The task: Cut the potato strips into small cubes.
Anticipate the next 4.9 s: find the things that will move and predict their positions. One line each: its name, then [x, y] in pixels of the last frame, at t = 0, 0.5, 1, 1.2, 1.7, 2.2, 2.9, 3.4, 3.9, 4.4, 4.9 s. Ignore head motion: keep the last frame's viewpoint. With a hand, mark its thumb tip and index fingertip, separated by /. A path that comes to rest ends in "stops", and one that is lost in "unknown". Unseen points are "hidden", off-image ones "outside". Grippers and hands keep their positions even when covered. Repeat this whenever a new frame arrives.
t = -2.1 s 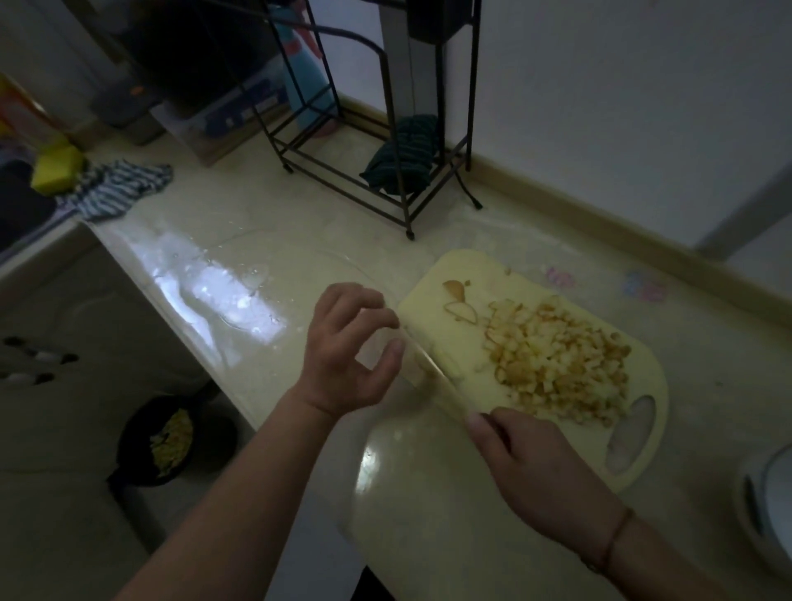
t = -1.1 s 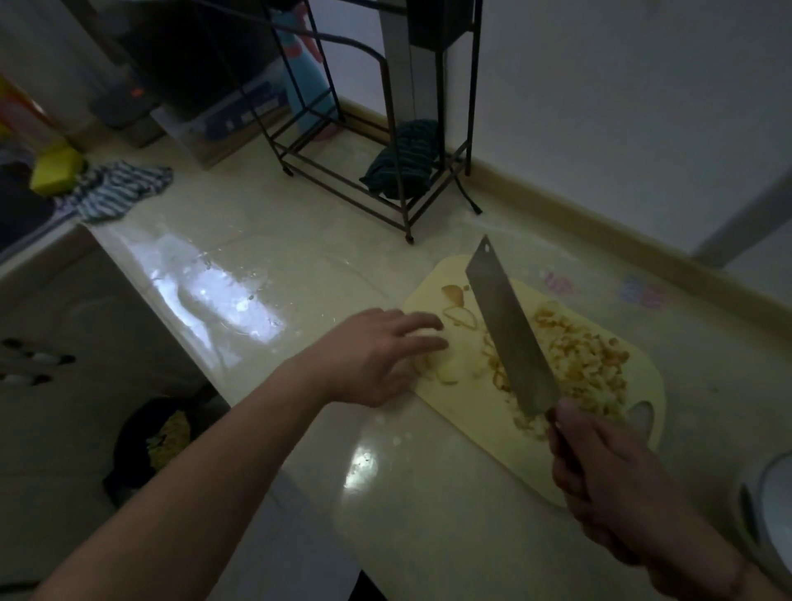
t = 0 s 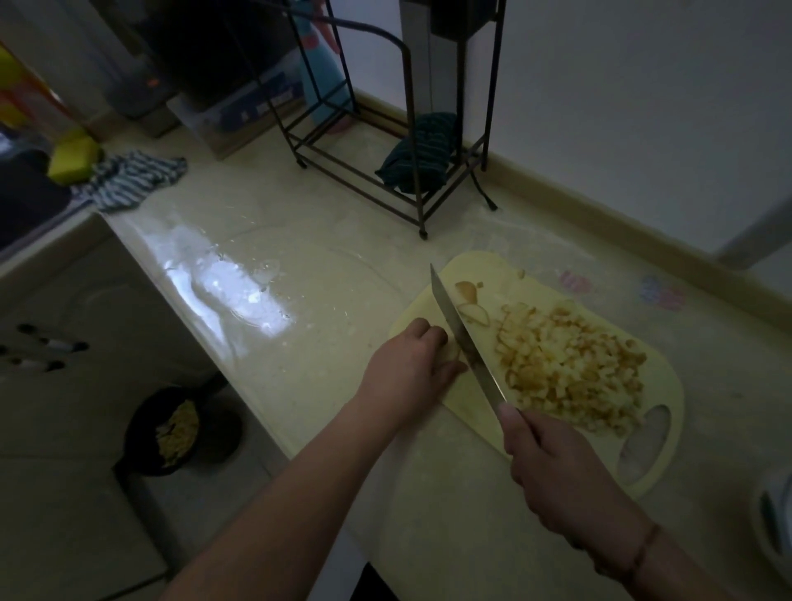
steel cleaver: [474, 353] [469, 366] [465, 357] [478, 360] [460, 370] [452, 353] [457, 363] [448, 363] [450, 349] [435, 358] [450, 353]
left hand: [464, 356]/[442, 333] [446, 365]/[449, 363] [451, 364]/[455, 357] [449, 361]/[449, 361] [440, 369]/[440, 367] [441, 369]/[443, 362] [431, 362]/[431, 360] [431, 364]/[437, 355] [428, 361]/[430, 361] [417, 366]/[425, 357] [422, 361]/[423, 359]
right hand: [504, 406]/[519, 453] [504, 427]/[518, 474] [489, 407]/[507, 457] [520, 407]/[528, 456] [505, 424]/[517, 469] [481, 399]/[505, 447] [503, 410]/[520, 455] [485, 406]/[512, 454] [483, 383]/[507, 433] [471, 398]/[501, 445] [485, 388]/[506, 436]

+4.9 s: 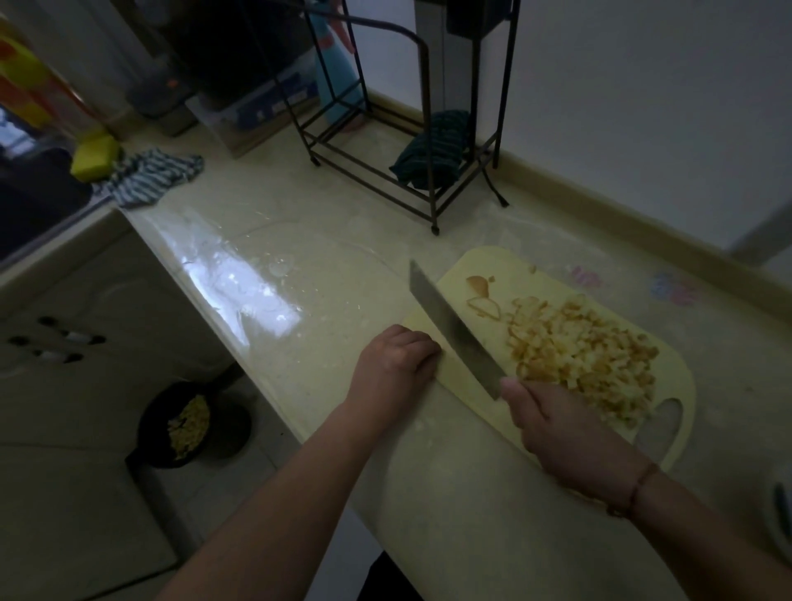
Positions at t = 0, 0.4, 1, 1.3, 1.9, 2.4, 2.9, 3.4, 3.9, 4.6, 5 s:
steel cleaver: [464, 343] [527, 338] [546, 377] [558, 381] [541, 368] [565, 366] [579, 385] [573, 392] [573, 404] [492, 371] [478, 370]
thin curved potato strips with skin: [485, 309] hidden hidden hidden hidden hidden hidden [499, 307] [464, 311] [468, 370] hidden
left hand: [435, 352]/[436, 350] [499, 350]/[505, 346] [516, 358]/[515, 350] [563, 379]/[550, 356] [575, 289]/[568, 292] [498, 288]/[518, 289] [588, 319]/[594, 306] [478, 307]/[494, 305] [452, 307]/[458, 300] [455, 359]/[456, 350] [452, 368]/[456, 361]
right hand: [499, 376]/[519, 424] [569, 392]/[578, 440] [550, 416]/[578, 420] [551, 413]/[577, 424] [555, 421]/[586, 430] [582, 429]/[625, 426] [583, 437]/[625, 431] [599, 469]/[645, 441] [638, 510]/[626, 469] [520, 420]/[531, 476] [506, 423]/[524, 480]

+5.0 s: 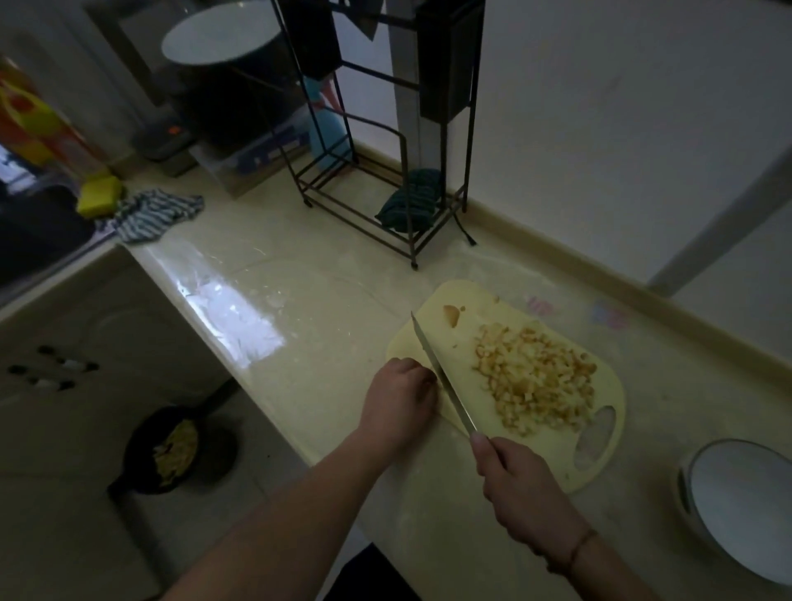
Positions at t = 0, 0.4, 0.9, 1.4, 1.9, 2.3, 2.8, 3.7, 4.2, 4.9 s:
steel cleaver: [449, 387] [447, 386] [436, 362] [494, 349] [467, 371] [458, 361] [454, 361] [454, 345] [449, 358] [446, 348]
left hand: [430, 385]/[433, 380] [429, 386]/[433, 384] [434, 383]/[437, 384] [431, 376]/[442, 362] [435, 386]/[427, 371] [442, 374]/[431, 364] [435, 371]/[437, 362] [437, 376]/[441, 371] [435, 374]/[437, 372] [433, 381]/[439, 373]
right hand: [471, 428]/[487, 476] [468, 433]/[480, 478] [456, 404]/[468, 448] [514, 400]/[514, 446] [491, 415]/[501, 463] [480, 403]/[492, 448] [479, 403]/[491, 446] [479, 380]/[491, 420] [477, 400]/[488, 443] [475, 383]/[487, 422]

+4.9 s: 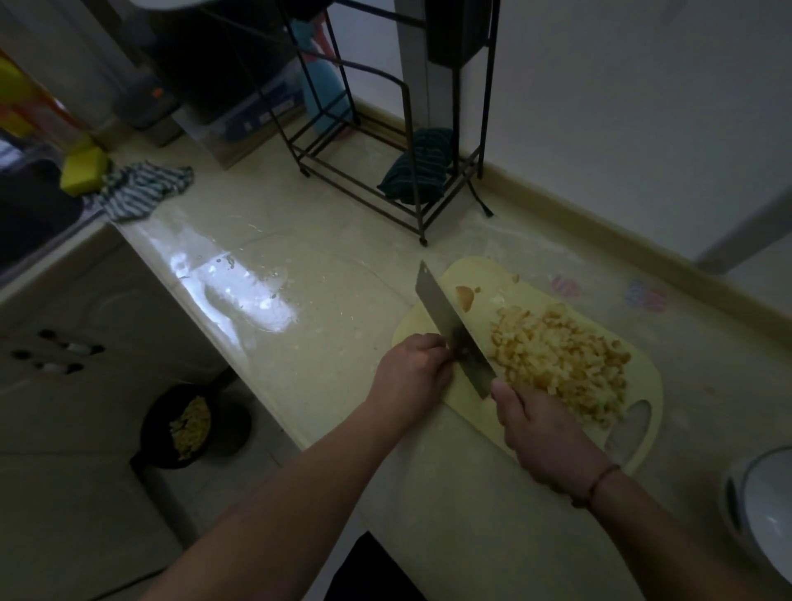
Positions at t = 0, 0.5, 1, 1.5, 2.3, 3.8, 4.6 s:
steel cleaver: [459, 338] [461, 337] [466, 322] [459, 340] [455, 330] [526, 315] [440, 352]
small potato wedge with brown skin: [465, 296] [465, 296] [465, 296] [465, 296] [465, 296] [464, 288] [439, 360]
left hand: [445, 371]/[452, 361] [457, 360]/[461, 355] [455, 363]/[457, 356] [443, 356]/[441, 354] [449, 355]/[452, 354] [466, 303]/[465, 288] [440, 358]/[436, 363]
right hand: [492, 378]/[506, 421] [486, 381]/[501, 426] [498, 360]/[504, 404] [498, 391]/[511, 432] [481, 374]/[494, 418] [534, 379]/[519, 423] [462, 399]/[466, 446]

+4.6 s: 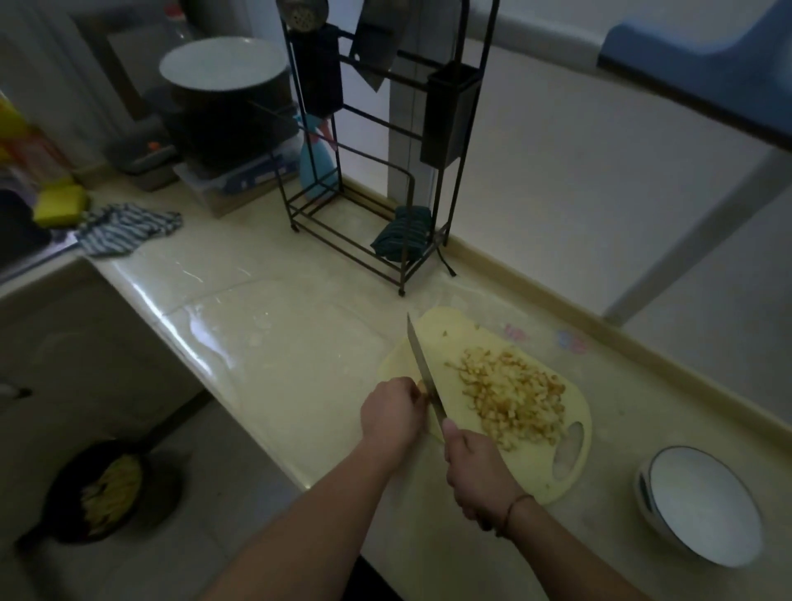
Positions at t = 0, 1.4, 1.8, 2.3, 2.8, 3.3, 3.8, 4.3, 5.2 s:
steel cleaver: [428, 378] [422, 369] [435, 365] [446, 370] [430, 371] [427, 385] [432, 361] [424, 384] [418, 372]
left hand: [421, 388]/[416, 394] [415, 389]/[413, 391] [412, 394]/[416, 388] [417, 377]/[411, 375] [417, 380]/[415, 372] [412, 390]/[416, 389] [413, 387]/[416, 386] [406, 389]/[409, 386] [399, 395]/[402, 393]
right hand: [448, 416]/[451, 457] [438, 408]/[445, 449] [458, 404]/[465, 445] [466, 408]/[473, 449] [449, 408]/[459, 449] [446, 426]/[458, 467] [450, 395]/[459, 437] [445, 429]/[457, 468] [440, 408]/[451, 449]

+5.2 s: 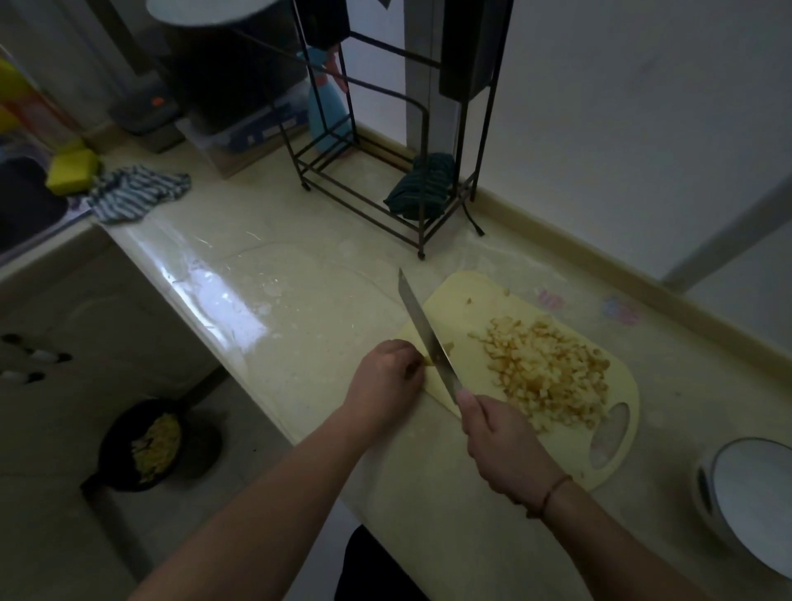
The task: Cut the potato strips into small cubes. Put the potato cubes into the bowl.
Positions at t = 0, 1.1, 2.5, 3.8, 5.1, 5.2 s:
steel cleaver: [434, 347] [477, 342] [493, 383] [655, 451] [619, 446] [618, 441]
left hand: [416, 370]/[419, 367] [431, 364]/[434, 360] [487, 279]/[494, 260] [582, 402]/[588, 355] [586, 400]/[594, 360] [589, 402]/[596, 363]
right hand: [459, 387]/[470, 434] [502, 382]/[507, 428] [475, 426]/[500, 439] [653, 512]/[622, 559] [615, 506]/[600, 550] [612, 500]/[600, 545]

